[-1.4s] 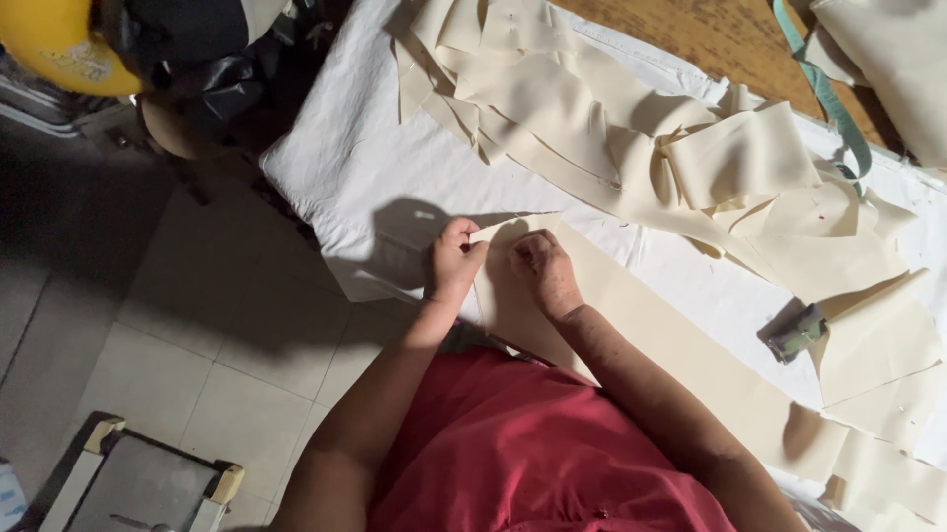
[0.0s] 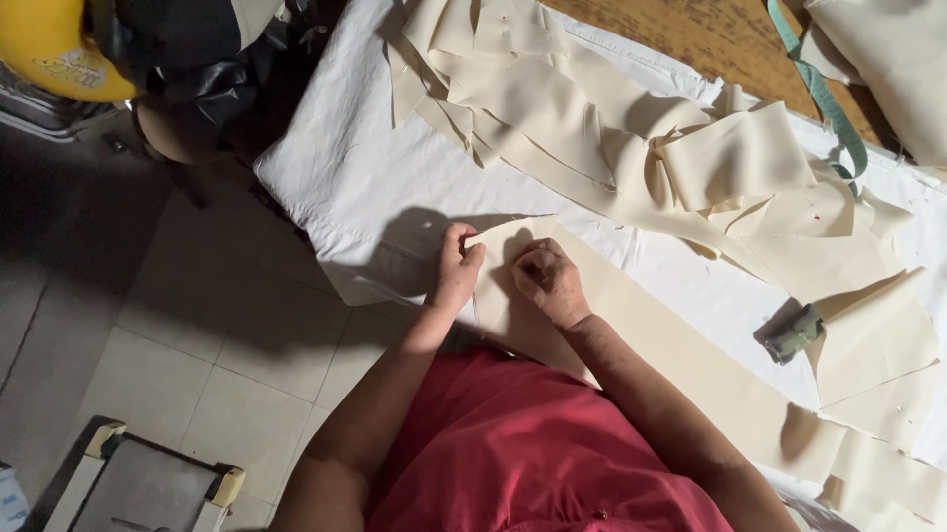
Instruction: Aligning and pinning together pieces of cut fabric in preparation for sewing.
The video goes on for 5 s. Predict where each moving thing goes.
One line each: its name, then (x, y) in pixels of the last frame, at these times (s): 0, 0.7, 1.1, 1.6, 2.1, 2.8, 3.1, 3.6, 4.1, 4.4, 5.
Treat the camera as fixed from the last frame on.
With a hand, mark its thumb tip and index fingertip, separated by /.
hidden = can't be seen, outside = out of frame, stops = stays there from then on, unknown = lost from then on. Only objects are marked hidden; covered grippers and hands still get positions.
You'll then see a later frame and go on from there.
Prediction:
long cream fabric strip: (621, 318) (624, 319) (624, 319) (625, 320) (629, 322) (647, 306) (628, 303) (647, 332) (550, 312) (517, 326) (539, 274)
folded cream fabric piece: (732, 157) (732, 157) (732, 157) (732, 157) (732, 157) (732, 157) (732, 157) (732, 157) (732, 157) (746, 148) (554, 377)
left hand: (481, 241)/(475, 231) (484, 245)/(476, 234) (498, 256)/(492, 243) (491, 251)/(475, 234) (494, 251)/(480, 232) (344, 177)/(310, 167) (564, 334)/(564, 314) (681, 318)/(682, 288) (507, 369)/(551, 242) (487, 364)/(538, 266) (477, 251)/(575, 257)
right hand: (515, 271)/(519, 265) (514, 269)/(519, 266) (511, 269)/(515, 265) (513, 269)/(518, 265) (508, 270)/(518, 263) (692, 390)/(737, 364) (733, 376)/(730, 366) (673, 385)/(696, 350) (677, 201)/(678, 167) (696, 160)/(696, 128) (599, 393)/(580, 377)

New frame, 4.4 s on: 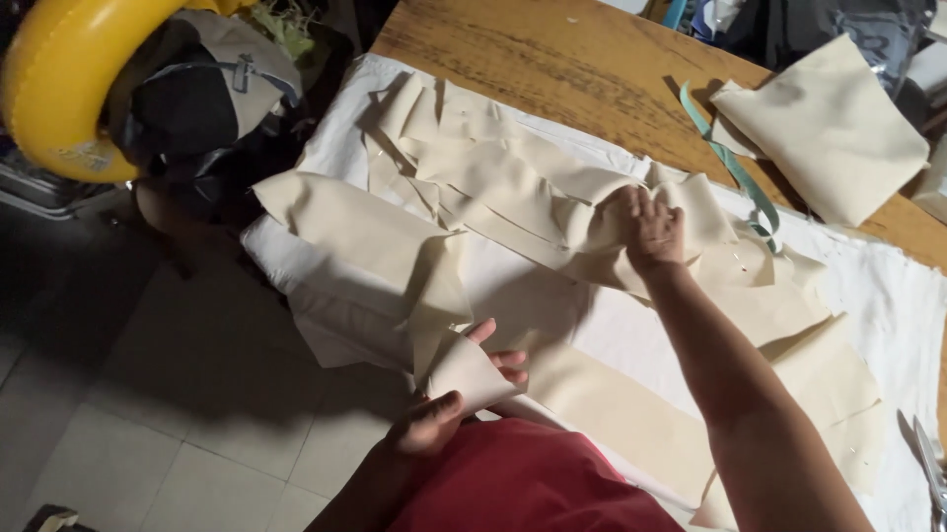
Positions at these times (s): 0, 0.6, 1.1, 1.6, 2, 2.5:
long cream fabric strip: (465, 372) (487, 326) (359, 357) (478, 341) (373, 339) (201, 351)
folded cream fabric piece: (673, 214) (492, 415) (434, 395) (468, 322) (405, 334) (239, 345)
wide pinned cream fabric panel: (806, 355) (806, 355) (756, 315) (715, 326) (666, 322) (468, 336)
dark green pincushion: (742, 378) (742, 378) (742, 378) (732, 373) (720, 377) (707, 382)
left hand: (435, 409)/(484, 318) (430, 306)/(520, 310) (310, 365)/(384, 323) (475, 324)/(515, 299) (299, 339)/(367, 320) (114, 388)/(118, 291)
right hand: (631, 225)/(628, 198) (528, 426)/(506, 410) (641, 259)/(659, 232) (606, 299)/(606, 288) (594, 326)/(606, 318) (580, 289)/(588, 267)

